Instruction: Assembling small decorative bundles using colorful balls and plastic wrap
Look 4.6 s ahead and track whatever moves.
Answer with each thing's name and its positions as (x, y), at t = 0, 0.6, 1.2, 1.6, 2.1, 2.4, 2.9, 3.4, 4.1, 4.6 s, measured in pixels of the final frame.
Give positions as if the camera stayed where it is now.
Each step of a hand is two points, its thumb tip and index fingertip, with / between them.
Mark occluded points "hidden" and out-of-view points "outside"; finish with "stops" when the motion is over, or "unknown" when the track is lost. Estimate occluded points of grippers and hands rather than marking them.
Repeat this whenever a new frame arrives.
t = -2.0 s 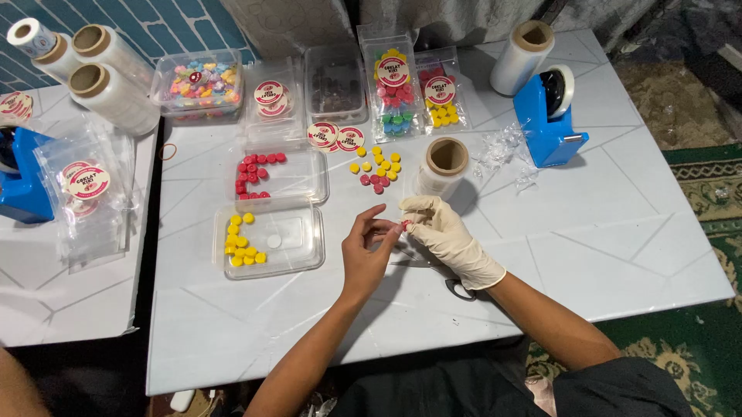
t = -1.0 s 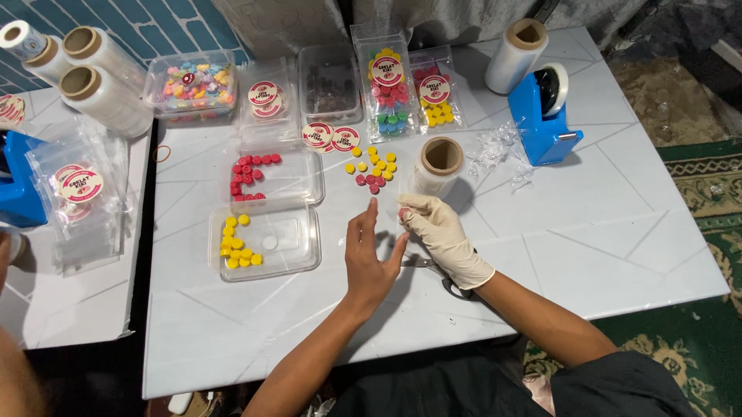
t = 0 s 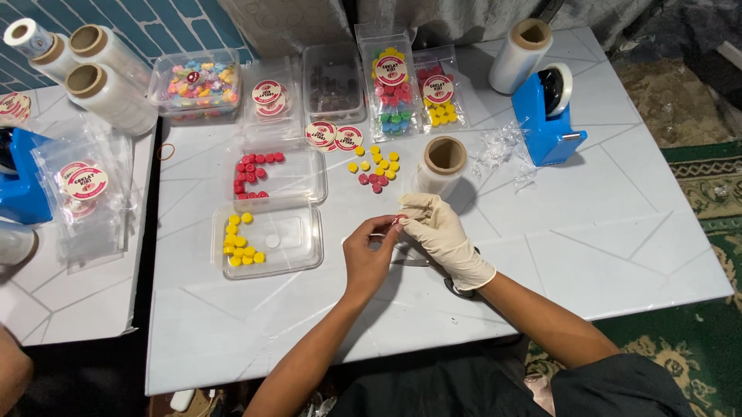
red candy ball in plastic wrap: (401, 219) (405, 222) (403, 221) (405, 219) (406, 220) (405, 226) (407, 227) (408, 228) (403, 232) (404, 239)
left hand: (400, 229)/(396, 219) (402, 232)/(410, 229) (401, 226)/(403, 223) (402, 220)/(398, 218) (397, 219)/(399, 218) (399, 225)/(403, 222) (408, 229)/(414, 216) (407, 237)/(402, 233) (397, 233)/(399, 233) (396, 237)/(402, 251)
right hand: (395, 222)/(402, 200) (404, 224)/(407, 205) (402, 222)/(407, 207) (406, 231)/(415, 186) (413, 220)/(417, 187) (405, 229)/(406, 197) (406, 229)/(411, 193) (404, 247)/(405, 195) (401, 235)/(398, 228) (400, 247)/(401, 238)

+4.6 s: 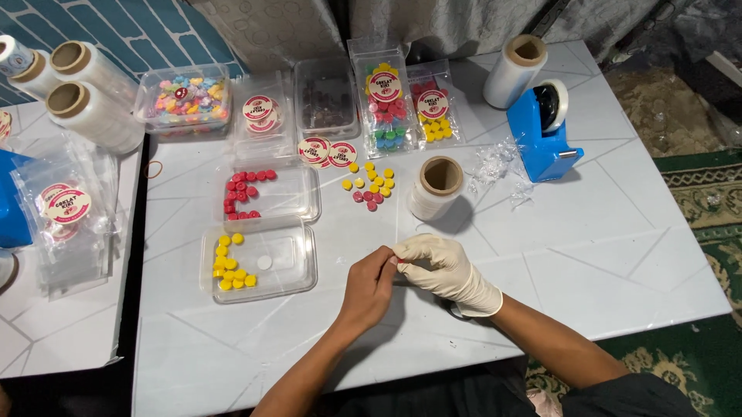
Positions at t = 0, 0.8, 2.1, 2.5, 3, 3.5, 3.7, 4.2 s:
red candy ball in plastic wrap: (399, 259) (397, 248) (392, 253) hidden hidden hidden hidden (387, 205)
roll of clear plastic wrap: (437, 188) (437, 188) (437, 188) (437, 188) (442, 173) (452, 157) stops
left hand: (391, 257)/(397, 271) (392, 254)/(396, 260) (387, 252)/(391, 264) (386, 239)/(389, 246) (385, 209)/(386, 211) (385, 206)/(388, 208) (383, 210)/(387, 211) (386, 210)/(389, 215)
right hand: (395, 268)/(395, 259) (399, 255)/(393, 237) (394, 258)/(388, 245) (387, 239)/(387, 229) (382, 207)/(384, 198) (387, 197)/(388, 193) (380, 202)/(380, 194) (386, 208)/(386, 194)

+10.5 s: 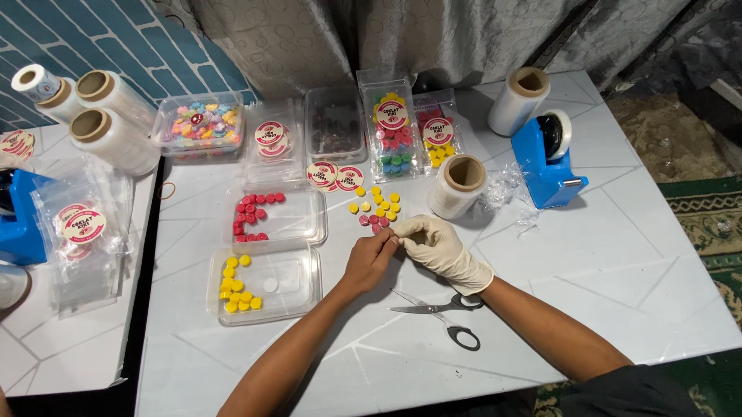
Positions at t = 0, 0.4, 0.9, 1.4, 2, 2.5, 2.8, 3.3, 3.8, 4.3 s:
red candy ball in plastic wrap: hidden hidden hidden hidden hidden hidden (395, 234) (387, 226) (373, 219) (351, 219)
black-handled scissors: (434, 308) (434, 308) (434, 308) (434, 308) (434, 308) (434, 308) (434, 308) (435, 309) (441, 301) (414, 230)
left hand: (394, 240)/(394, 249) (395, 239)/(397, 245) (396, 237)/(398, 244) (396, 238)/(399, 243) (398, 241)/(397, 249) (396, 241)/(398, 251) (392, 235)/(395, 246) (383, 229)/(384, 243) (369, 223)/(378, 236) (344, 226)/(361, 230)
right hand: (394, 239)/(395, 226) (395, 233)/(393, 223) (392, 235)/(393, 225) (392, 228)/(390, 224) (396, 226)/(393, 224) (397, 234)/(395, 229) (393, 245)/(390, 230) (457, 334)/(456, 308) (462, 310)/(448, 295) (413, 266)/(422, 207)

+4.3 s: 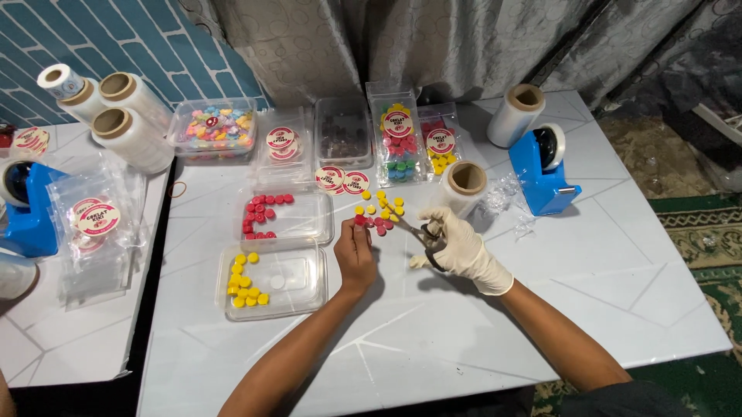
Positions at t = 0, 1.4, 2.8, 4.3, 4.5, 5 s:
red candy ball in plastic wrap: (359, 220) (390, 229) (388, 229) hidden hidden hidden
black-handled scissors: (419, 233) (425, 260) (420, 252) (456, 225) stops
left hand: (353, 226)/(368, 231) (388, 236)/(393, 250) (389, 236)/(399, 248) (413, 254)/(411, 255) (415, 257)/(412, 255) (386, 242)/(381, 226)
right hand: (417, 266)/(427, 211) (408, 277)/(417, 259) (400, 265)/(414, 269) (430, 250)/(428, 239) (417, 253)/(417, 249) (495, 221)/(504, 212)

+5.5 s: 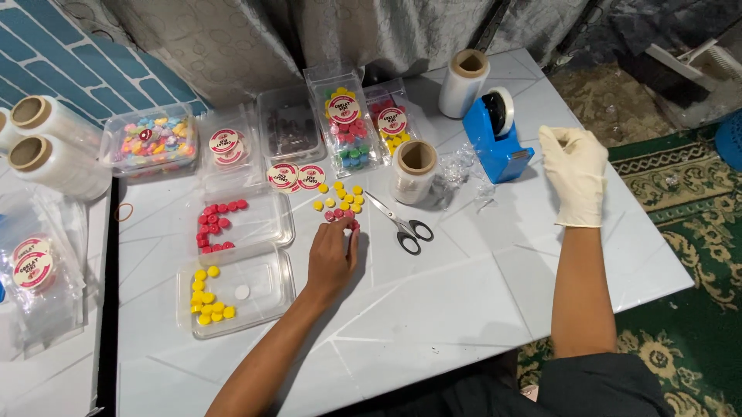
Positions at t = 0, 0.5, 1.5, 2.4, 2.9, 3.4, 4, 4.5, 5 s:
red candy ball in plastic wrap: (354, 225) (358, 228) (359, 228) (375, 232) (382, 240) stops
left hand: (356, 231)/(352, 219) (362, 232)/(361, 225) (365, 236)/(362, 225) (375, 240)/(372, 225) (376, 241)/(375, 229) (377, 242)/(377, 232) (379, 242)/(374, 232) stops
right hand: (545, 131)/(547, 137) (512, 137)/(515, 146) (514, 169)/(515, 170) (395, 210)/(383, 212) (390, 231)/(379, 232) (385, 229)/(376, 232) (382, 231)/(372, 230) stops

